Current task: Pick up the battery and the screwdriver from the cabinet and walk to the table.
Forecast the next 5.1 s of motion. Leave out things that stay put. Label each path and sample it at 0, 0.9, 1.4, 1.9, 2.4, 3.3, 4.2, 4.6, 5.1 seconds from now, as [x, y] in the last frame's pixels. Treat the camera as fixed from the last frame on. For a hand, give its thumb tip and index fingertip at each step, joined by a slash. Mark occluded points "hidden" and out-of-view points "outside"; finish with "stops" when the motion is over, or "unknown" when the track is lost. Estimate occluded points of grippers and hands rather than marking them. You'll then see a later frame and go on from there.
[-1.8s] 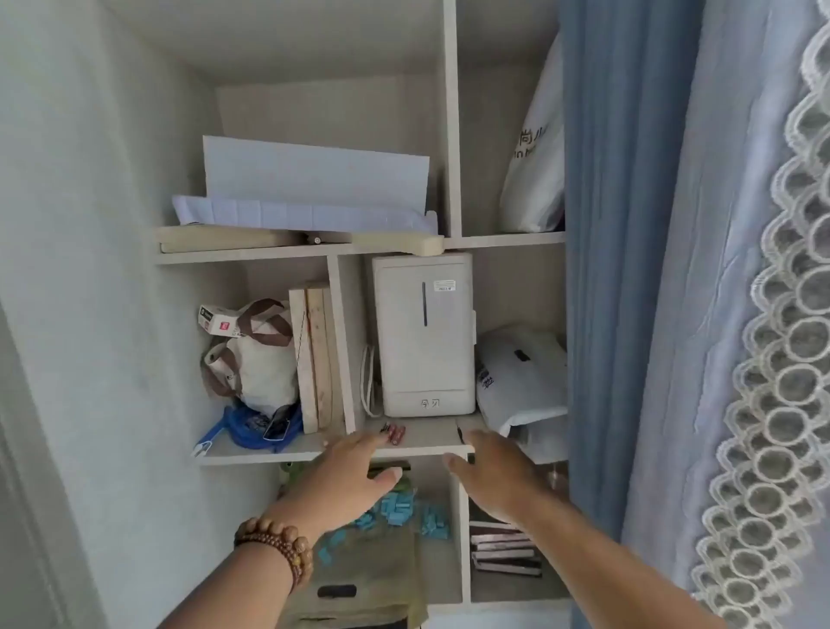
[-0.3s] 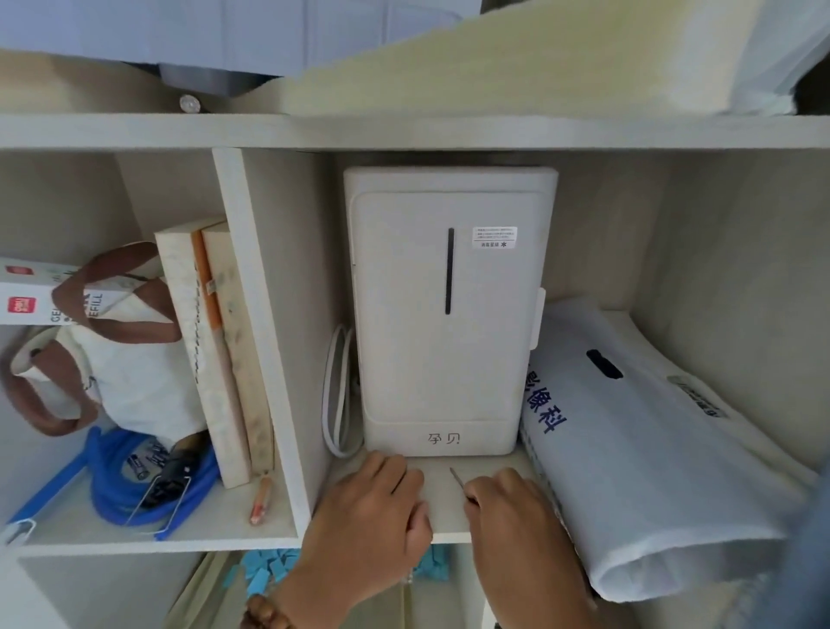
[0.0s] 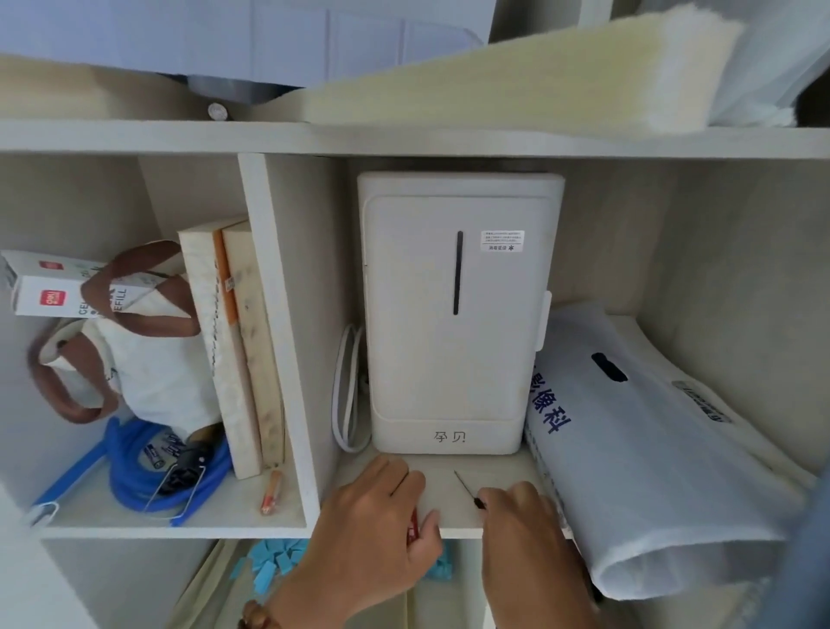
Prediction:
bunch of three red and blue batteries: [414, 525] hidden hidden hidden hidden outside outside outside outside
small black-handled screwdriver: [472, 495] outside hidden hidden hidden outside outside outside outside
right hand: [482, 510]/[464, 474] outside unknown

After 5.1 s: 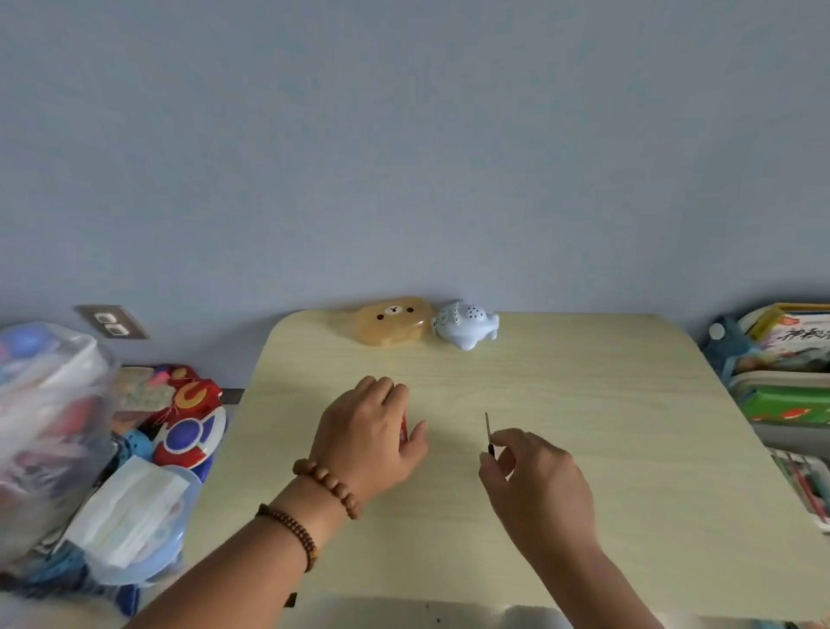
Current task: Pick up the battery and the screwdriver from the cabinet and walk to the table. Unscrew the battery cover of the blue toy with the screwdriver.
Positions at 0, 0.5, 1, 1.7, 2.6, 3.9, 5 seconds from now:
bunch of three red and blue batteries: [403, 429] [386, 439] [378, 434] [381, 434] [363, 460] [372, 479] hidden
small black-handled screwdriver: [490, 445] [476, 443] [474, 443] [475, 440] [491, 452] [488, 462] [498, 480]
light blue airplane toy: [464, 324] [464, 324] [464, 324] [464, 324] [464, 324] [470, 396] [436, 439]
left hand: [421, 429]/[394, 425] [404, 446]/[380, 438] [411, 450]/[383, 395] [386, 470]/[395, 418] [379, 484]/[388, 448] [439, 471]/[455, 365] [445, 470]/[443, 402]
right hand: [487, 451]/[486, 436] [474, 467]/[477, 459] [473, 459]/[473, 444] [470, 445]/[468, 429] [484, 468]/[484, 458] [479, 425]/[471, 375] [501, 473]/[496, 480]

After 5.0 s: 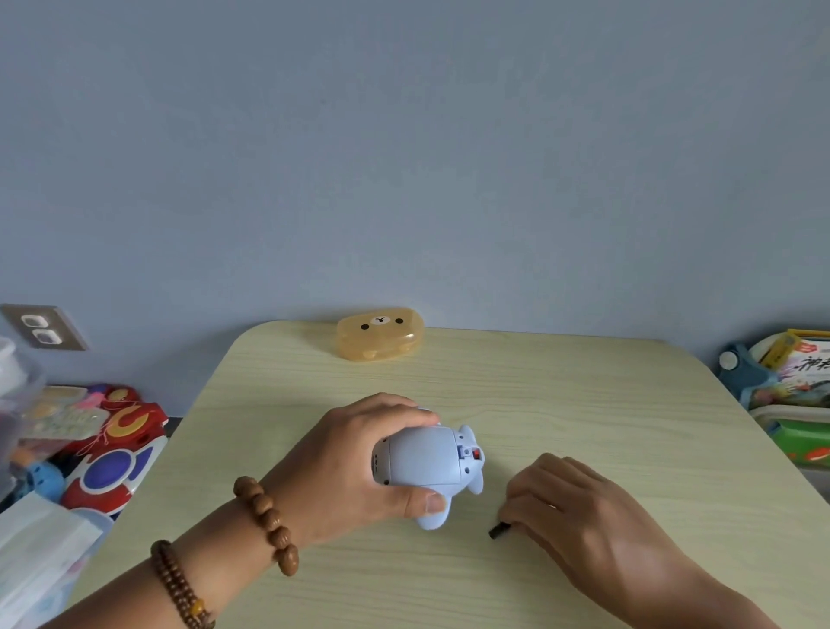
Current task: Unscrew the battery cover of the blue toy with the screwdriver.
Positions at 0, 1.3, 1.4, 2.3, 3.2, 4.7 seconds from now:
small black-handled screwdriver: [508, 523] [507, 442] [505, 442] [493, 441] stops
light blue airplane toy: [431, 467] [442, 487] stops
light blue battery cover: [424, 457] [435, 478] stops
left hand: [445, 505]/[441, 417] [454, 525]/[453, 440] [456, 528]/[453, 440] [461, 528]/[457, 441] stops
right hand: [513, 513]/[507, 522] [497, 438]/[512, 441] [488, 439]/[508, 442] [487, 431]/[470, 385] [491, 430]/[477, 380] [480, 447]/[467, 378]

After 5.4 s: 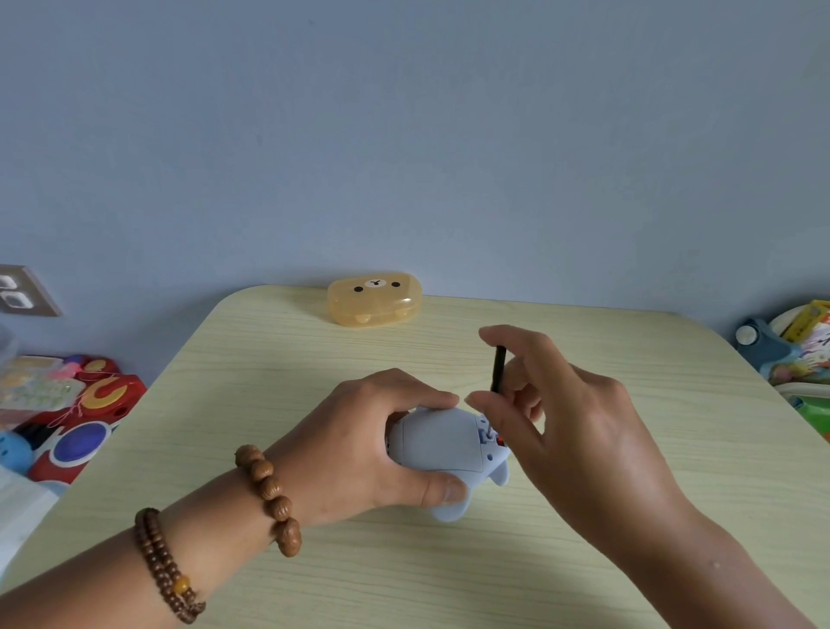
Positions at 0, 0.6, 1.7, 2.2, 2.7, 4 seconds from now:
small black-handled screwdriver: [495, 386] [558, 439] hidden hidden hidden hidden
light blue airplane toy: [449, 453] [448, 453] [448, 451] [480, 437] [490, 430] [465, 457]
left hand: [467, 492]/[461, 399] [462, 493]/[461, 400] [471, 497]/[466, 396] [522, 430]/[472, 397] [504, 417]/[467, 396] [486, 463]/[474, 400]
right hand: [477, 396]/[482, 330] [537, 420]/[534, 397] [456, 519]/[452, 398] [465, 508]/[449, 421] [463, 501]/[453, 436] [459, 513]/[461, 440]

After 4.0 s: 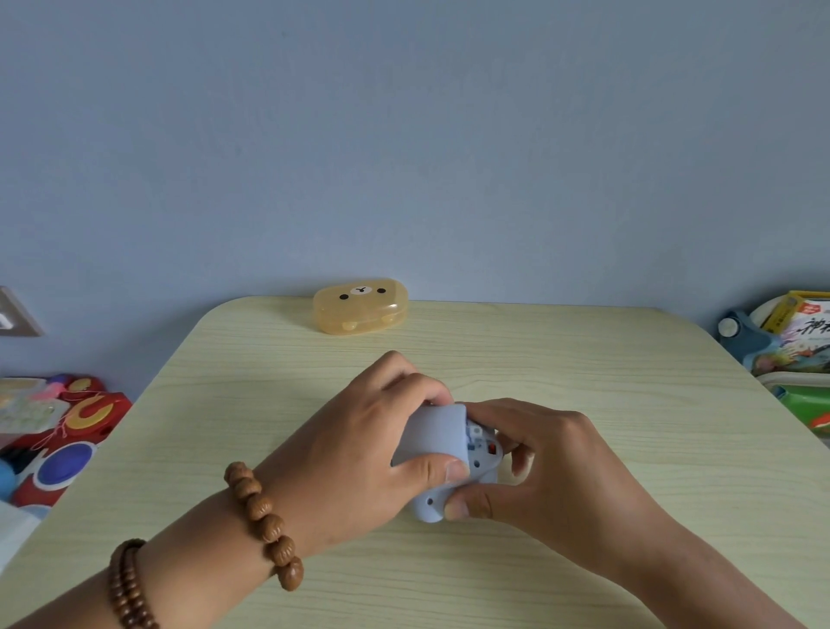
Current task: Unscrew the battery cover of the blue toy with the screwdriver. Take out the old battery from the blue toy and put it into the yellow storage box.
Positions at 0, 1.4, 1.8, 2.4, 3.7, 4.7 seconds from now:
light blue airplane toy: [454, 460] [440, 451] [440, 452] [431, 466] stops
light blue battery cover: [432, 438] [247, 412] [252, 415] [235, 431] stops
yellow bear-face storage box: [361, 306] [361, 306] [361, 306] [361, 306] [401, 344] [425, 359]
left hand: [471, 466]/[459, 403] [282, 394]/[233, 392] [289, 407]/[239, 397] [322, 321]/[285, 282] [383, 396]/[398, 272] [386, 396]/[383, 389]
right hand: [447, 518]/[446, 444] [448, 535]/[438, 424] [449, 537]/[439, 431] [443, 530]/[430, 429] [397, 324]/[382, 297] [431, 297]/[430, 308]

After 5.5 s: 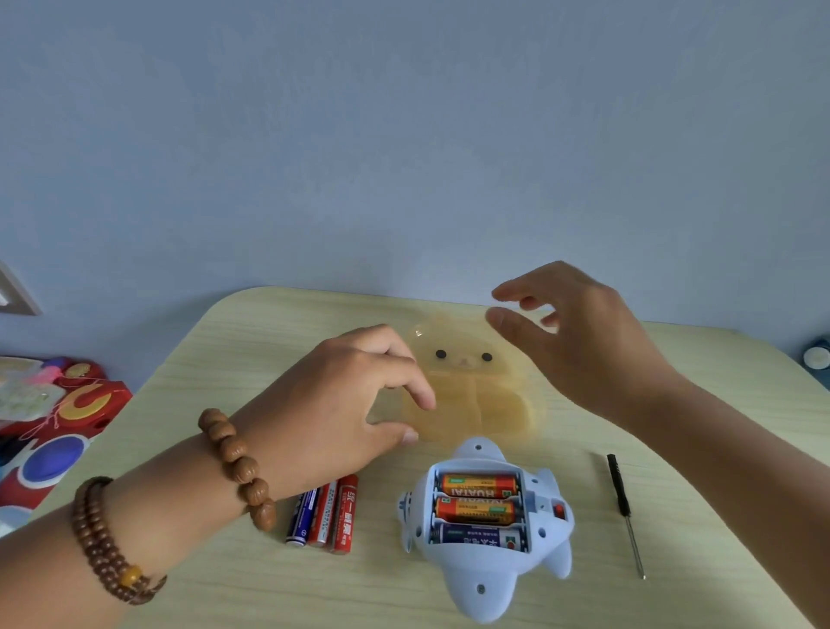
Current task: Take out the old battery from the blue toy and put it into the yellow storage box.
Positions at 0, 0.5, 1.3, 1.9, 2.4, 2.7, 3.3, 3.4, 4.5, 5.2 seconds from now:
light blue airplane toy: [484, 521] [490, 522] [507, 539] [501, 529] [482, 508] stops
yellow bear-face storage box: [467, 386] [487, 387] stops
orange AA battery: [477, 484] [477, 484] [503, 478] [494, 485] [455, 414] [438, 362] [429, 396] [428, 398] [479, 414] [479, 414]
left hand: [422, 433]/[434, 408] [541, 521]/[507, 453] [550, 469]/[520, 453] [546, 496]/[543, 473] [480, 373]/[491, 363] [460, 402]/[461, 333] [448, 434]/[447, 385] [445, 434]/[443, 394] outside/[487, 458] [472, 621]/[478, 473]
right hand: [494, 308]/[493, 291] outside/[501, 502] outside/[522, 501] [516, 626]/[525, 503] [505, 610]/[519, 486] [507, 606]/[515, 490] [502, 599]/[514, 467] [502, 604]/[515, 468] [470, 501]/[486, 421] [459, 485]/[507, 430]

